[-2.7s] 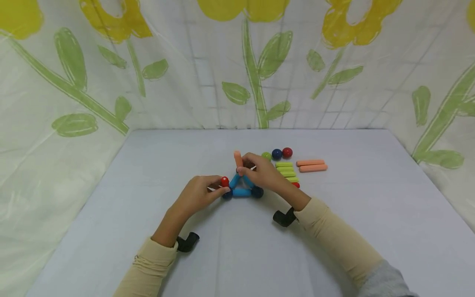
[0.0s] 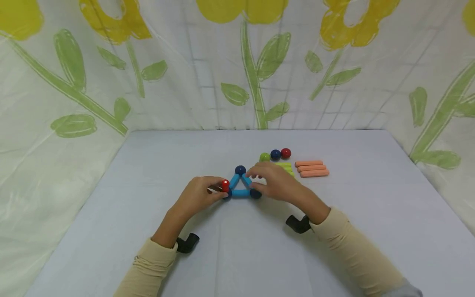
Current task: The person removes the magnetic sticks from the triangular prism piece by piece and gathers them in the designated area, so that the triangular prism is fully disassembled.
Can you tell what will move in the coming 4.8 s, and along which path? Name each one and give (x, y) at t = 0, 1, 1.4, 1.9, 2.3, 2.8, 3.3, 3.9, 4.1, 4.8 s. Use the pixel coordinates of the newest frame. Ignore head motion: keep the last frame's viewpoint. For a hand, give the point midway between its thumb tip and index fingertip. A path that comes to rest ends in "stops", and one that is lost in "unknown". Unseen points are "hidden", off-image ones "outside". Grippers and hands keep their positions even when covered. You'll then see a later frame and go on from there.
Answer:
short red magnetic stick: (226, 186) (266, 151) (298, 147) (289, 170) (287, 195) hidden hidden (286, 193) stops
dark blue magnetic ball: (255, 193) (255, 193) (255, 193) (255, 193) (255, 193) (256, 192) (259, 195) (294, 156) (300, 152) (296, 154)
right hand: (246, 182) (262, 154) (294, 150) (288, 173) (287, 198) (255, 194) (250, 200) (286, 159) (292, 152) (287, 148)

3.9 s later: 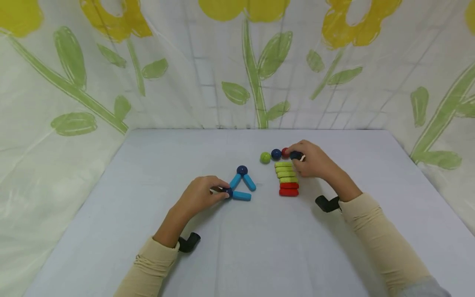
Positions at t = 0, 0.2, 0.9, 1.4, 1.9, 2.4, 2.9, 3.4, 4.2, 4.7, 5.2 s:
short blue magnetic stick: (249, 182) (249, 182) (249, 182) (250, 183) (256, 193) (280, 201) (280, 197) hidden hidden (288, 198) (288, 198)
short blue magnetic stick: (242, 196) (242, 196) (242, 196) (242, 196) (242, 196) (242, 196) (242, 196) (240, 196) (268, 210) (286, 206) hidden
dark blue magnetic ball: (242, 171) (242, 171) (242, 171) (242, 171) (242, 171) (242, 171) (242, 171) (242, 171) (247, 174) (257, 197) (258, 198)
short blue magnetic stick: (235, 181) (235, 181) (235, 181) (235, 181) (235, 181) (235, 181) (235, 181) (235, 181) (237, 183) (242, 197) (242, 197)
right hand: (287, 158) (293, 151) (288, 148) (247, 178) (252, 193) (275, 202) (277, 195) (241, 195) (267, 212) (285, 207) (275, 201)

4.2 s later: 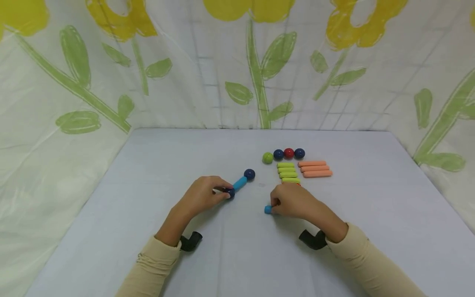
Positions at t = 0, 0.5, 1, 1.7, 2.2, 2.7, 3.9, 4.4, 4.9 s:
short blue magnetic stick: (271, 210) (289, 206) hidden hidden (293, 205) (293, 205) (293, 205) hidden hidden
dark blue magnetic ball: (249, 174) (260, 197) (260, 198) (263, 198) (290, 165) (316, 149) (313, 153) stops
short blue magnetic stick: (240, 183) (244, 197) (245, 197) (245, 198) (244, 198) (245, 198) (246, 198) (249, 203) (283, 210)
right hand: (269, 212) (287, 208) (278, 201) (255, 203) (282, 168) (310, 149) (257, 187) (247, 205) (282, 213)

